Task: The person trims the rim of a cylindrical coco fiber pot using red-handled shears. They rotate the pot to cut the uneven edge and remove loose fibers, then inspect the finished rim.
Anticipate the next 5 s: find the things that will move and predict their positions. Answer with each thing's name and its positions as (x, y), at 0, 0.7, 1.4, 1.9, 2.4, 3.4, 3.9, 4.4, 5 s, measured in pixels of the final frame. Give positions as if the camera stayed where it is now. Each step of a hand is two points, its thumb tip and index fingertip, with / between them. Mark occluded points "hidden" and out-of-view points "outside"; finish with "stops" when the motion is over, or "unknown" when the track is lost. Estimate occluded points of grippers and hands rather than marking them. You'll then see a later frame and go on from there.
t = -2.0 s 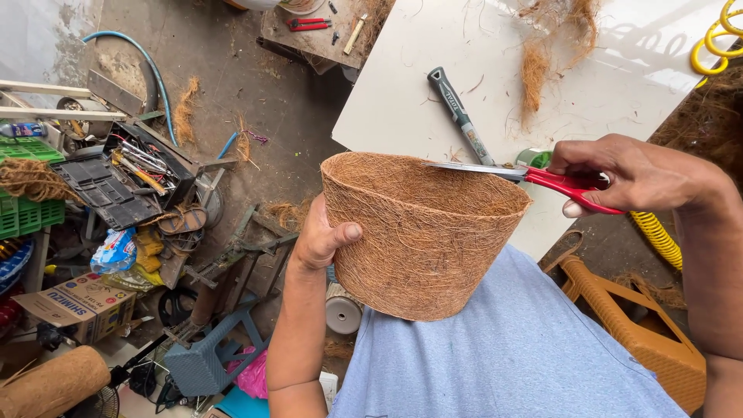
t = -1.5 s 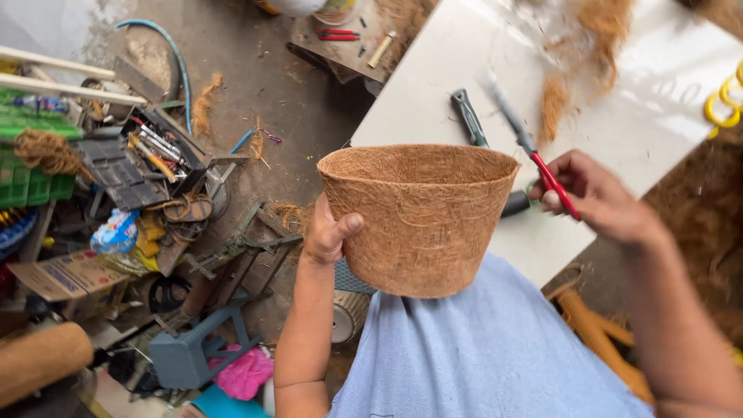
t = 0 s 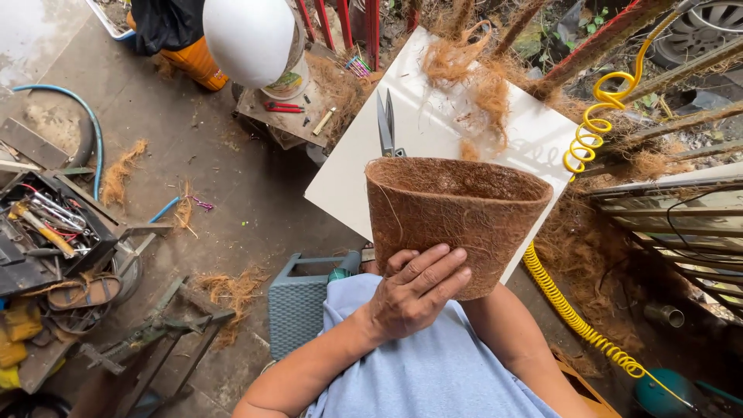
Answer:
brown coco fiber pot: (455, 223) (380, 223) (327, 184) (356, 171) (374, 184) (364, 134) (364, 137) stops
red-handled shears: (389, 137) (401, 136) (404, 155) (408, 174) (424, 189) (413, 201) (411, 207) stops
left hand: (457, 281)/(473, 273) (329, 222)/(322, 193) (318, 197)/(296, 172) (364, 204)/(360, 187) (334, 220)/(359, 234) (354, 175)/(360, 170) (352, 177)/(361, 172) stops
right hand: (512, 221)/(512, 210) (457, 218)/(459, 210) (385, 191)/(403, 178) (392, 196)/(401, 198) (407, 212)/(419, 208) (401, 224)/(406, 220) (402, 231)/(408, 228) stops

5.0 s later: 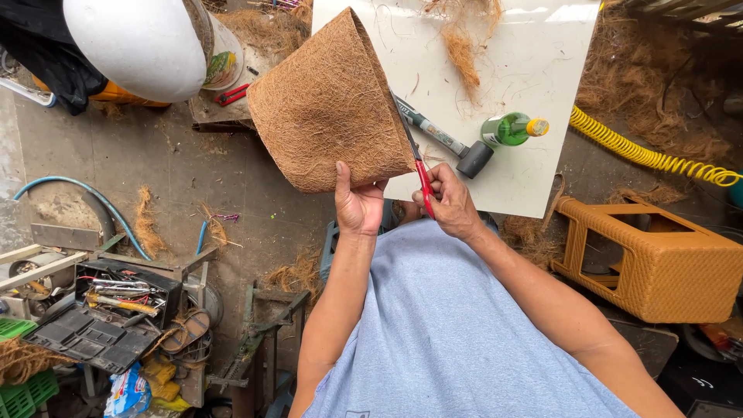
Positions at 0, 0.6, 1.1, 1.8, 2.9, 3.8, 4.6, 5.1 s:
brown coco fiber pot: (331, 109) (347, 92) (372, 109) (379, 128) (376, 138) (379, 140) (392, 144) (397, 147)
red-handled shears: (417, 159) (447, 151) (470, 152) (467, 157) (468, 167) (465, 170) (473, 171) (472, 170)
left hand: (338, 161)/(347, 146) (272, 148)/(305, 119) (292, 149)/(315, 121) (305, 157)/(318, 127) (308, 164)/(317, 136) (310, 161)/(324, 133) (319, 163)/(333, 138) (327, 166)/(341, 142)
right hand: (415, 193)/(424, 183) (446, 190)/(457, 174) (467, 192)/(476, 174) (464, 201)/(473, 179) (470, 210)/(473, 186) (459, 212)/(467, 193) (466, 212)/(474, 192) (467, 211)/(476, 193)

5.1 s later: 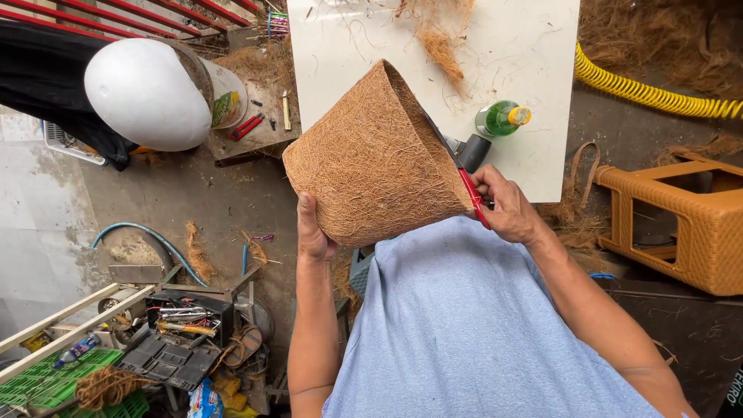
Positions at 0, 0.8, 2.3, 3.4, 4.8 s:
brown coco fiber pot: (374, 160) (377, 165) (384, 168) (387, 175) (389, 180)
left hand: (306, 192)/(322, 164) (306, 193)/(319, 167) (308, 189)/(334, 168) (311, 186)/(339, 171) (305, 183)/(346, 172)
right hand: (459, 210)/(468, 189) (461, 213)/(470, 194) (462, 203)/(464, 184) (456, 200)/(466, 189) (458, 195)/(465, 182)

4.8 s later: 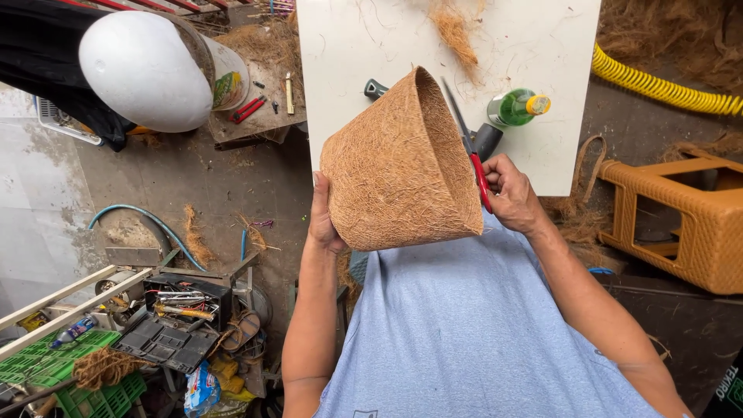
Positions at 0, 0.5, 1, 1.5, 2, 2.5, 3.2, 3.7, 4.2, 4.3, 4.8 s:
brown coco fiber pot: (401, 168) (394, 156) (394, 171) (395, 173) (396, 173) (394, 181) (392, 188) (392, 168) (342, 135) (351, 134) (341, 143)
red-handled shears: (471, 150) (435, 89) (462, 132) (466, 137) (466, 140) (466, 142) (468, 149) (450, 109) (434, 136) (437, 139) (432, 159)
left hand: (315, 169)/(356, 159) (315, 183)/(351, 159) (309, 187)/(350, 166) (313, 182)/(356, 166) (315, 182)/(358, 168) (312, 189)/(356, 175) (317, 197)/(356, 183) (312, 197)/(352, 179) (354, 213)/(334, 180) (360, 215)/(337, 183) (358, 222)/(328, 191)
right hand: (471, 186)/(478, 173) (467, 184)/(467, 159) (477, 176)/(475, 151) (477, 176)/(474, 154) (467, 174)/(471, 159) (476, 180)/(477, 159) (478, 192)/(481, 171) (473, 184)/(476, 164) (440, 181)/(441, 156) (437, 174)/(440, 149) (427, 183)/(431, 159)

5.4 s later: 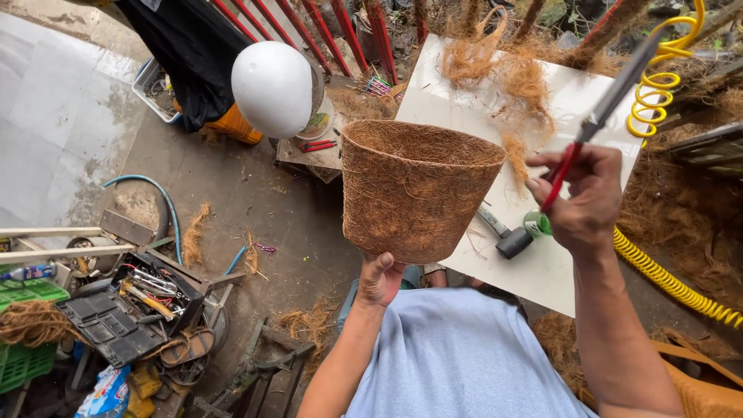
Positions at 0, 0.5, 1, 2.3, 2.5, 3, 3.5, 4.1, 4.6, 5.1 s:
brown coco fiber pot: (416, 189) (421, 197) (421, 206) (427, 204) (429, 206) (478, 239) (493, 237) (445, 216) (436, 208) (432, 211)
red-handled shears: (586, 131) (544, 124) (527, 196) (521, 210) (520, 208) (523, 183) (558, 179) (545, 234) (503, 267) (501, 268)
left hand: (391, 255)/(383, 217) (387, 259)/(385, 223) (363, 259)/(368, 215) (367, 251)/(367, 210) (376, 256)/(373, 212) (435, 289)/(408, 274) (418, 280)/(406, 249) (410, 226)/(389, 196) (408, 220)/(378, 191) (408, 230)/(372, 200)
right hand: (531, 181)/(570, 160) (516, 170)/(547, 146) (544, 242)/(542, 220) (535, 252)/(536, 236) (528, 249)/(534, 235) (536, 211)/(507, 206) (548, 234)/(530, 189) (539, 266)/(543, 259) (504, 305)/(505, 295) (501, 304)/(504, 293)

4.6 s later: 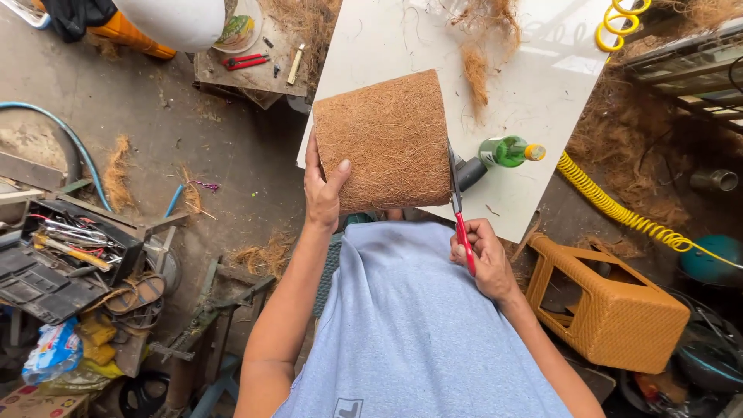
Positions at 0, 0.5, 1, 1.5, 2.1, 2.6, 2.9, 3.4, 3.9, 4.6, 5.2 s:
brown coco fiber pot: (383, 144) (380, 147) (385, 154) (388, 155) (406, 171) (396, 194) (400, 195) (402, 197) (405, 197) (407, 193) (416, 186)
red-handled shears: (456, 206) (454, 207) (459, 206) (460, 207) (473, 210) (470, 219) (475, 225) (483, 227) (484, 226) (488, 221) (495, 219)
left hand: (350, 161)/(314, 123) (352, 171)/(309, 135) (349, 181)/(314, 154) (355, 176)/(318, 152) (381, 194)/(331, 158) (344, 202)/(330, 177) (352, 207)/(334, 181) (356, 210)/(335, 181) (361, 208)/(341, 182) (365, 206)/(339, 181) (375, 202)/(348, 173)
right hand: (456, 246)/(457, 234) (453, 245)/(456, 232) (456, 247)/(464, 235) (458, 248)/(465, 237) (475, 251)/(479, 238) (473, 261)/(476, 247) (483, 267)/(484, 255) (488, 267)/(490, 257) (491, 267)/(493, 256) (493, 262)/(499, 254) (501, 263)/(505, 250)

